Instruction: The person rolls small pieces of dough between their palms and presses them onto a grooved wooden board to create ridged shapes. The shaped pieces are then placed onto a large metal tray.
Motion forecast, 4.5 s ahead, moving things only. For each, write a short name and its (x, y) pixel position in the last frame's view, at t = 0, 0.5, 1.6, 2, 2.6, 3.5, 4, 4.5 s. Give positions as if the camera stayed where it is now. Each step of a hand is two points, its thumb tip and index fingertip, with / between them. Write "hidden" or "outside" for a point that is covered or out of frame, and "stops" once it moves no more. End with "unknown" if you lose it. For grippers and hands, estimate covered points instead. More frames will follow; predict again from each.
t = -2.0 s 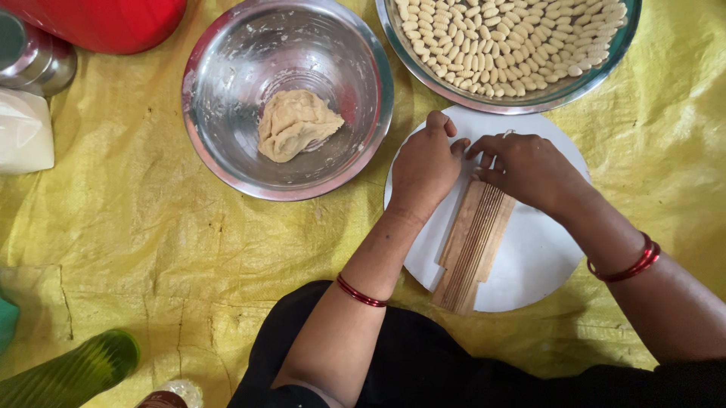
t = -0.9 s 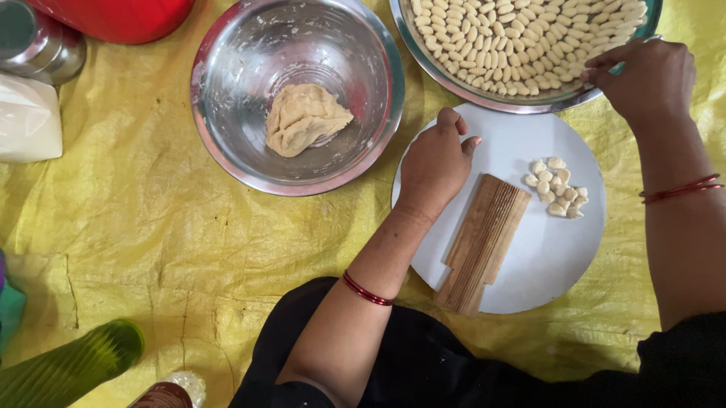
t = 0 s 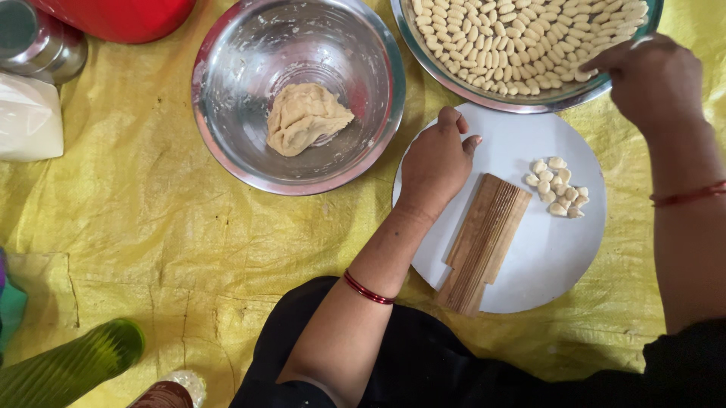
left hand: (477, 140)/(457, 131) (471, 119)/(458, 101) (453, 203)/(435, 180) (473, 241)/(469, 215) (463, 198)/(467, 188) (452, 210)/(497, 175) (469, 208)/(530, 193) (466, 224)/(519, 199)
right hand: (617, 67)/(595, 70) outside outside (639, 278)/(644, 249) (579, 220)/(604, 197) (418, 276)/(422, 202) (420, 261)/(445, 177) (383, 291)/(400, 210)

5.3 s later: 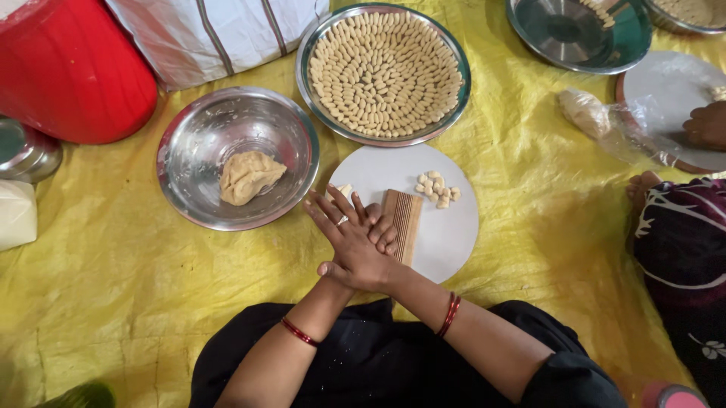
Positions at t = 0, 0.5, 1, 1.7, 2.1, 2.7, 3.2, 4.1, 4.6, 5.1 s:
small dough piece: hidden (355, 239) (363, 228) (417, 198) (393, 225) (393, 209) (397, 192) (409, 163) stops
small dough piece: hidden hidden hidden hidden hidden hidden hidden (456, 192) (415, 188) hidden
left hand: (361, 207)/(372, 224) (318, 189)/(377, 177) (316, 192)/(361, 177) (400, 269)/(393, 211) (403, 268)/(375, 205) (402, 268)/(379, 206) (400, 270)/(377, 206) (388, 201)/(392, 191) (354, 190)/(380, 185) (373, 205)/(406, 188)
right hand: (311, 269)/(310, 202) (360, 237)/(355, 214) (370, 234)/(369, 215) (419, 202)/(418, 192) (396, 227)/(402, 219) (395, 206)/(402, 186) (399, 195)/(411, 175) (457, 200)/(457, 188) (418, 191)/(416, 184) (321, 252)/(319, 178)

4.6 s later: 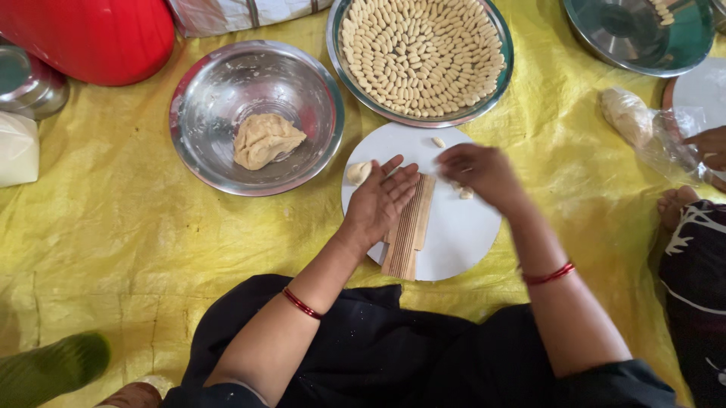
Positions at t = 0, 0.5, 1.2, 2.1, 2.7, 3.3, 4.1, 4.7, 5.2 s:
small dough piece: (440, 169) hidden hidden (379, 220) (400, 199) (414, 190) (428, 166) stops
left hand: (375, 164)/(403, 162) (397, 181)/(432, 167) (358, 175)/(406, 154) (343, 158)/(416, 153) (361, 157)/(397, 156) (400, 225)/(389, 167) (404, 230)/(392, 183) (407, 208)/(404, 180) (367, 162)/(406, 154)
right hand: (443, 172)/(441, 164) (341, 224)/(348, 145) (323, 247)/(326, 166) (385, 245)/(356, 184) (399, 206)/(401, 191) (413, 198)/(420, 184) (425, 171)/(435, 155) (480, 200)/(483, 183) (368, 208)/(376, 157)

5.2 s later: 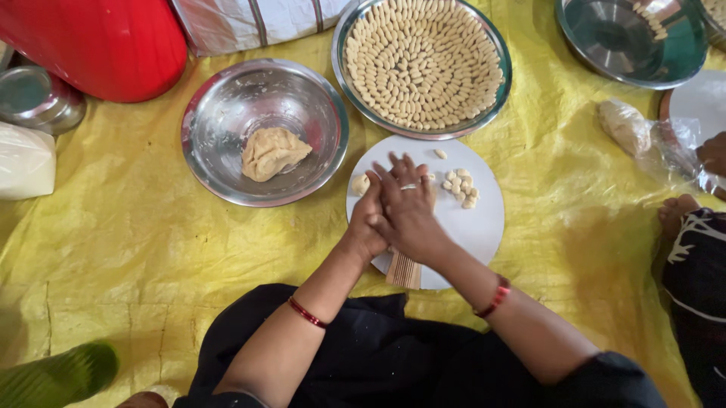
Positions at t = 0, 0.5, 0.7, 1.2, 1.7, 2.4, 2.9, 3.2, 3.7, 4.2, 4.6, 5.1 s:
small dough piece: hidden hidden hidden hidden (371, 221) (409, 216) (412, 211) (413, 196) (415, 176) stops
left hand: (368, 173)/(405, 166) (364, 183)/(407, 165) (406, 213)/(427, 180) (367, 179)/(387, 215) (335, 167)/(389, 153) (413, 245)/(407, 185) (402, 257)/(399, 190) (400, 259)/(398, 191) (405, 261)/(401, 189) (405, 260)/(401, 192) (405, 260)/(401, 191) (409, 243)/(400, 191)
right hand: (368, 218)/(376, 168) (335, 252)/(330, 187) (337, 233)/(348, 166) (327, 261)/(324, 191) (378, 228)/(375, 200) (412, 222)/(414, 211) (409, 210)/(419, 178) (410, 189)/(426, 159) (432, 175)/(446, 161) (439, 181)/(434, 170) (472, 166)/(454, 154) (464, 185)/(469, 171)

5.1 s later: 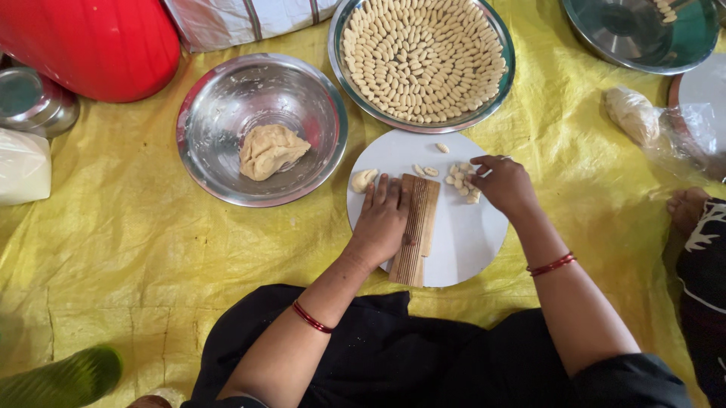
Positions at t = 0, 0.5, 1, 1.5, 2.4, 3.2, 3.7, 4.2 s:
small dough piece: (473, 171) (428, 174) hidden hidden hidden (379, 215) (419, 203) (416, 198)
left hand: (414, 240)/(404, 187) (384, 172)/(411, 163) (371, 176)/(411, 162) (411, 207)/(439, 177) (368, 183)/(412, 186) (343, 166)/(398, 157) (414, 216)/(405, 191) (407, 241)/(403, 182)
right hand: (470, 178)/(475, 163) (437, 182)/(438, 171) (364, 229)/(368, 164) (368, 249)/(374, 173) (346, 274)/(349, 189) (383, 221)/(384, 199) (419, 210)/(426, 200) (414, 207)/(428, 178)

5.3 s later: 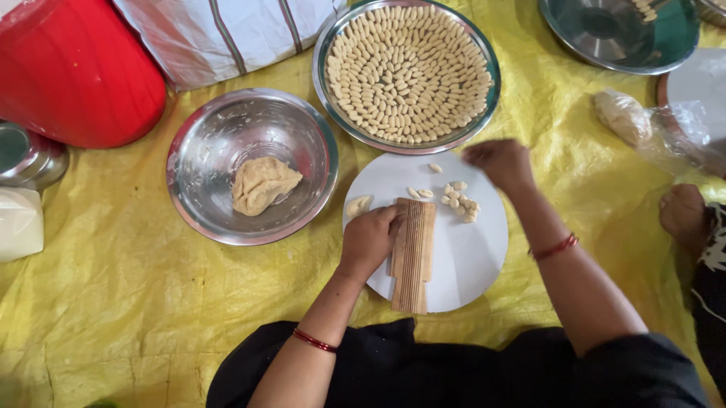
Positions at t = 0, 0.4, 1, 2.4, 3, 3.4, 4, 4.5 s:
small dough piece: (434, 168) (434, 168) (434, 168) (461, 121) (457, 131) (455, 130) hidden hidden
small dough piece: (465, 156) (463, 127) (456, 125) hidden hidden hidden hidden hidden
right hand: (463, 158)/(468, 153) (462, 126)/(467, 120) (459, 124)/(463, 124) (463, 125)/(465, 115) (454, 133)/(464, 127) (478, 98)/(484, 97) (426, 192)/(430, 186) (427, 189)/(428, 180)

